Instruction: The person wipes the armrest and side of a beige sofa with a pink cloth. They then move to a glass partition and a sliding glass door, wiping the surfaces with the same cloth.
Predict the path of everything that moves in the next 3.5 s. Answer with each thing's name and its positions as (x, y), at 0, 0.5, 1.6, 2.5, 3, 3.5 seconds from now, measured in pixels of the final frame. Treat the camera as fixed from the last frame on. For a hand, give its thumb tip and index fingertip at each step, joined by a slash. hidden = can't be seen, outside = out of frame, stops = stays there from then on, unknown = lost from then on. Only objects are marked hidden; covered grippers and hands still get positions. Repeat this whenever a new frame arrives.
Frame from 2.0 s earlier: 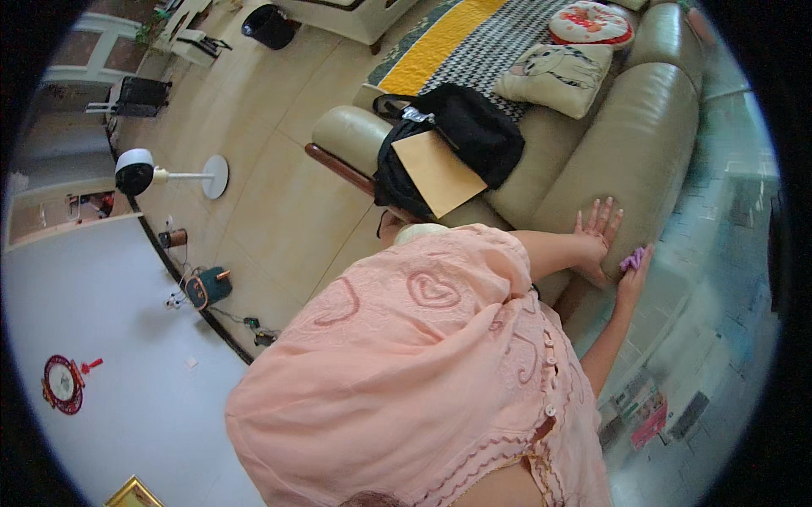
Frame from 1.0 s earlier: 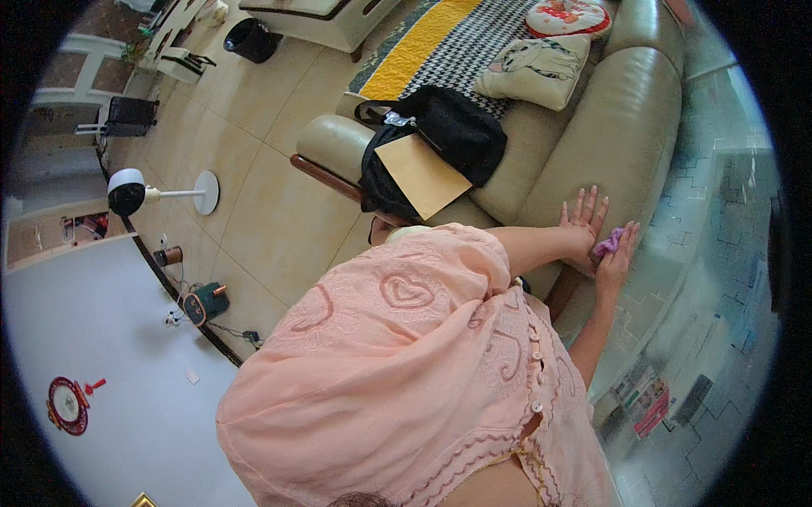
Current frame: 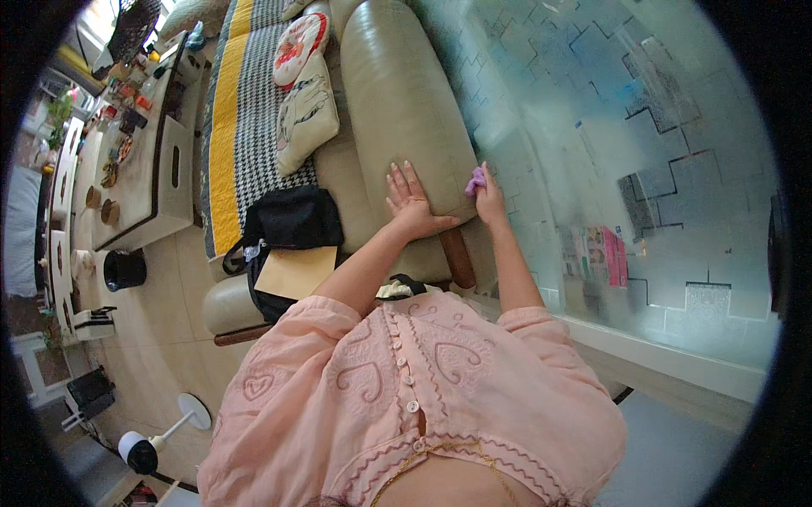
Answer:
pink cloth: (476, 181) (436, 118) (468, 236) (459, 280) (453, 248) (449, 231)
left hand: (455, 224)/(402, 164) (455, 228)/(403, 165) (430, 228)/(404, 187) (428, 270)/(434, 265) (401, 290)/(402, 283) (394, 285)/(392, 279)
right hand: (475, 179)/(477, 161) (440, 120)/(451, 100) (471, 239)/(482, 215) (476, 281)/(469, 261) (458, 251)/(456, 232) (443, 258)/(440, 240)

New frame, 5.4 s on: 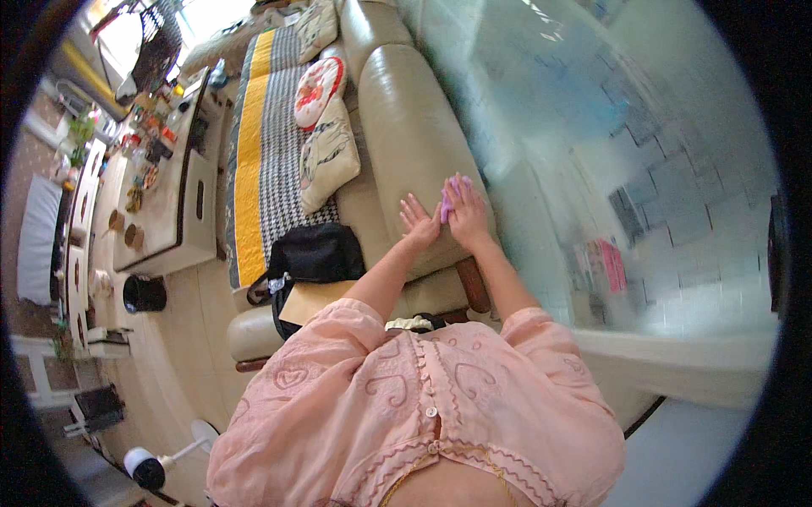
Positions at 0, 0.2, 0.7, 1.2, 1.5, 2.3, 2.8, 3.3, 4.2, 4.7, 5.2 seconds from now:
pink cloth: (450, 199) (442, 155) (456, 202) (423, 146) (430, 172) (417, 175) (388, 151) (431, 191) (428, 196) (406, 160) (417, 225)
left hand: (443, 209)/(411, 194) (455, 213)/(417, 201) (469, 233)/(417, 198) (476, 235)/(421, 200) (466, 228)/(420, 196) (455, 184)/(428, 169) (422, 155)/(400, 150) (460, 214)/(445, 190) (453, 227)/(440, 199) (437, 177)/(416, 162) (442, 241)/(423, 218)
right hand: (450, 209)/(449, 182) (444, 162)/(443, 137) (461, 213)/(448, 189) (424, 156)/(414, 139) (436, 181)/(421, 167) (458, 176)/(467, 158) stops

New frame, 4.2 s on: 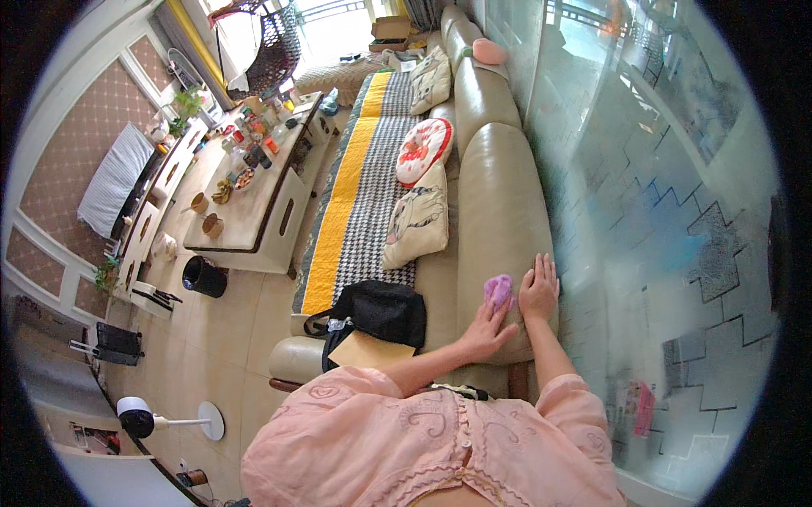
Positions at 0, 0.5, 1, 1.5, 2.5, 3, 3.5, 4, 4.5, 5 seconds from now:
pink cloth: (497, 290) (485, 247) (481, 314) (464, 280) (480, 317) (455, 308) (459, 316) (482, 279) (489, 304) (689, 337)
left hand: (513, 326)/(508, 295) (511, 271)/(494, 250) (500, 335)/(488, 308) (490, 292)/(473, 279) (503, 336)/(489, 319) (467, 301)/(463, 305) (479, 314)/(463, 312) (505, 306)/(490, 283) (500, 310)/(499, 293) (668, 406)/(696, 349)
right hand: (531, 273)/(540, 256) (530, 273)/(539, 256) (531, 271)/(540, 254) (529, 268)/(538, 252) (533, 267)/(542, 252) (532, 268)/(540, 253) (531, 267)/(539, 251) (526, 268)/(536, 253) (528, 266)/(531, 259) (567, 436)/(572, 418)

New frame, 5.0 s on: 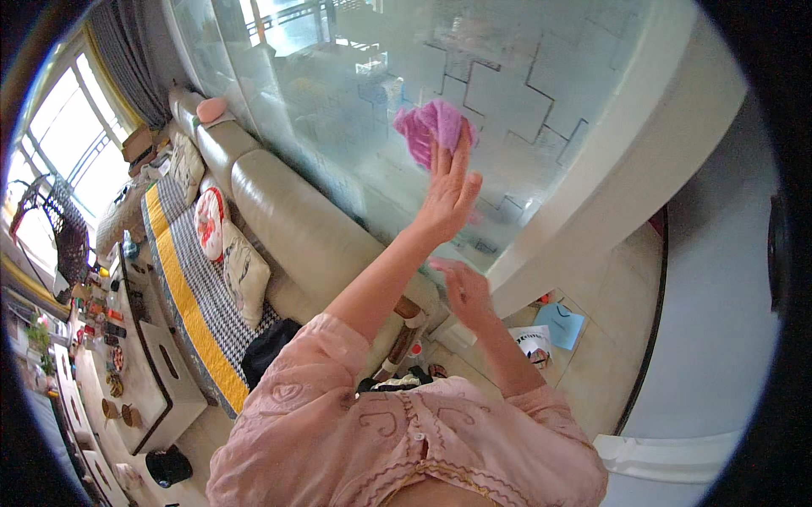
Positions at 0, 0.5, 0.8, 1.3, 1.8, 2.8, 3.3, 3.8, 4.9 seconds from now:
pink cloth: (433, 131) (448, 162) (475, 108) (510, 101) (474, 201) outside (526, 5) (519, 14) (341, 21)
left hand: (473, 174)/(454, 131) (492, 201)/(474, 159) (523, 180)/(511, 124) (550, 190)/(547, 126) (515, 250)/(504, 200) (483, 53)/(465, 7) (560, 94)/(554, 26) (564, 101)/(564, 36) (395, 33)/(379, 13)
right hand: (447, 274)/(438, 263) (535, 199)/(544, 165) (544, 199)/(567, 175) (552, 194)/(582, 168) (553, 195)/(582, 169) (553, 200)/(581, 175) (547, 197)/(575, 172) stops

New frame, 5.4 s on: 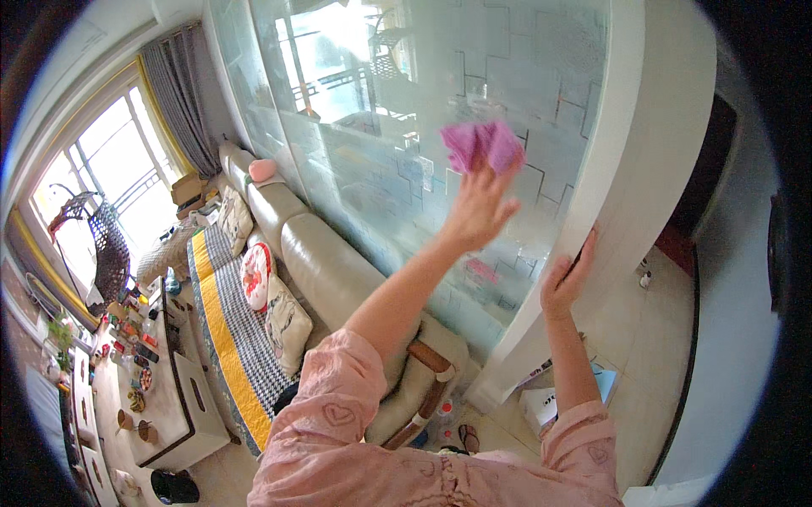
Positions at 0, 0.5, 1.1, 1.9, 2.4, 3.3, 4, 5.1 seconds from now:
pink cloth: (481, 146) (421, 182) (351, 122) (350, 111) (342, 103) (337, 99) (320, 89) (314, 86)
left hand: (509, 201)/(502, 153) (463, 203)/(455, 179) (383, 125)/(379, 111) (376, 112)/(373, 96) (364, 104)/(352, 88) (362, 100)/(344, 83) (347, 93)/(334, 79) (319, 75)/(322, 73)
right hand: (566, 256)/(591, 230) (572, 258)/(597, 235) (571, 257)/(597, 236) (472, 202)/(459, 162) (465, 206)/(452, 165) (460, 209)/(450, 170) (456, 207)/(444, 170) (452, 211)/(446, 176)

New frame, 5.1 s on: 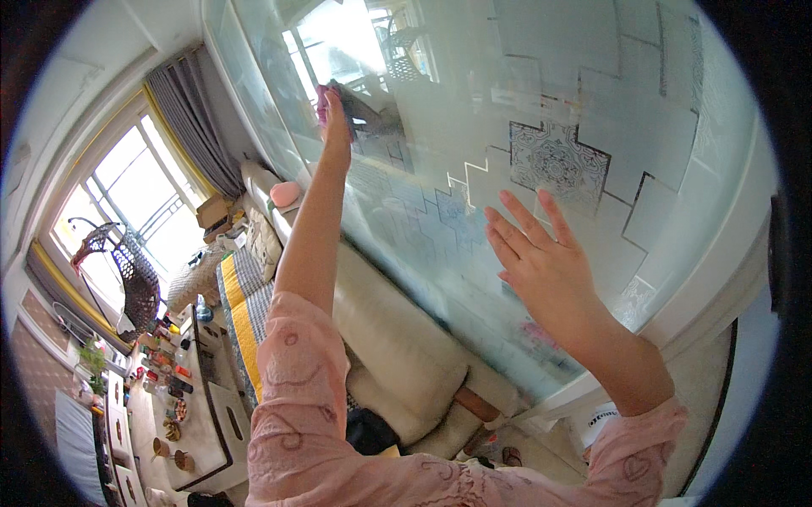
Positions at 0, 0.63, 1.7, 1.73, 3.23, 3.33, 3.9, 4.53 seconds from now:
pink cloth: (324, 106) (363, 132) (344, 130) (350, 128) (465, 262) (458, 252) (330, 139) (366, 106)
left hand: (327, 93)/(332, 88) (386, 134)/(370, 111) (362, 120)/(344, 100) (365, 120)/(348, 100) (458, 258)/(458, 221) (466, 251)/(465, 216) (334, 139)/(326, 125) (384, 118)/(370, 91)
right hand: (505, 275)/(498, 229) (504, 273)/(495, 231) (502, 272)/(492, 233) (504, 270)/(495, 233) (483, 252)/(477, 254) (482, 268)/(474, 264) (506, 328)/(483, 290) (557, 312)/(545, 243)

